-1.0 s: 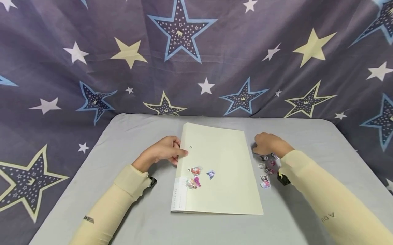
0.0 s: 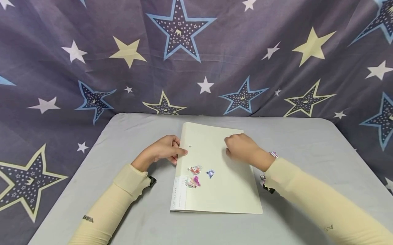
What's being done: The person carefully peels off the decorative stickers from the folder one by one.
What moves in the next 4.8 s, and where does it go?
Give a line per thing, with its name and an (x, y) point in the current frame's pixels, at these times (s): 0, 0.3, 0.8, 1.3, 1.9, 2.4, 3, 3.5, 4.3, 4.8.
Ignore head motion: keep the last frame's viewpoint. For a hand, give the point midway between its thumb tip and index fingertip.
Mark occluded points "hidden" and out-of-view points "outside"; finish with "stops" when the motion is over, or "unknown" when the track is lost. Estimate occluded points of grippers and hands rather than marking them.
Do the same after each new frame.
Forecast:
magenta and white cartoon sticker: (193, 182) (193, 182) (193, 182) (189, 183) (189, 183) (188, 183) (188, 183) (189, 182) (194, 172) (207, 161)
right hand: (225, 148) (213, 154) (199, 165) (188, 181) (186, 181) (188, 184) (189, 182) (190, 180) (197, 171) (207, 161)

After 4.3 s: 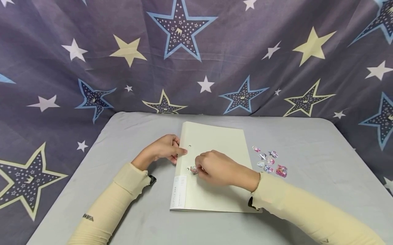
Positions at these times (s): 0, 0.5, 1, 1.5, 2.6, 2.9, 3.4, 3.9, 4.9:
magenta and white cartoon sticker: (195, 171) (207, 161) (235, 140) (254, 133) (259, 144) (259, 143) stops
right hand: (197, 170) (208, 160) (234, 141) (253, 135) (257, 144) (252, 144) (239, 144) (223, 152) (204, 171)

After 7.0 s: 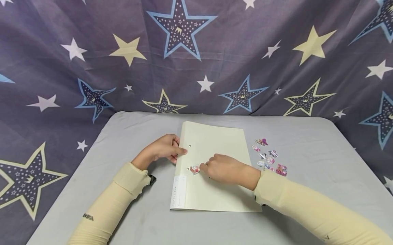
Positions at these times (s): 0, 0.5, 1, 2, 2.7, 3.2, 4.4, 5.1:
small purple cartoon sticker: hidden hidden (210, 175) (219, 166) (243, 148) hidden (274, 145) (274, 145)
right hand: (205, 169) (206, 167) (207, 168) (219, 162) (240, 148) (257, 144) (269, 144) (259, 139)

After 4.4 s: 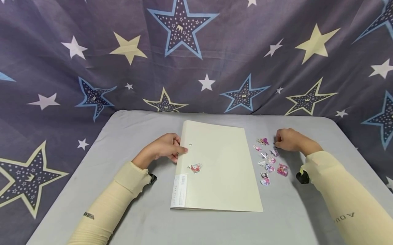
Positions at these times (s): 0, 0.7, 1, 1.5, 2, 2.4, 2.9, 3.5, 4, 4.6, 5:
right hand: (271, 143) (261, 139) (248, 139) (227, 144) (207, 155) (197, 163) (193, 169) stops

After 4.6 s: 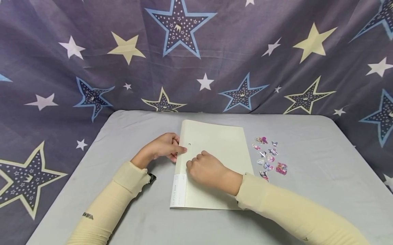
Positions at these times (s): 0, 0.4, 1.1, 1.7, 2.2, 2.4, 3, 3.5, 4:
red and white cartoon sticker: hidden hidden hidden hidden hidden hidden (200, 160) (220, 149) hidden
right hand: (191, 168) (191, 170) (189, 172) (190, 173) (192, 171) (193, 169) (202, 158) (222, 148) unknown

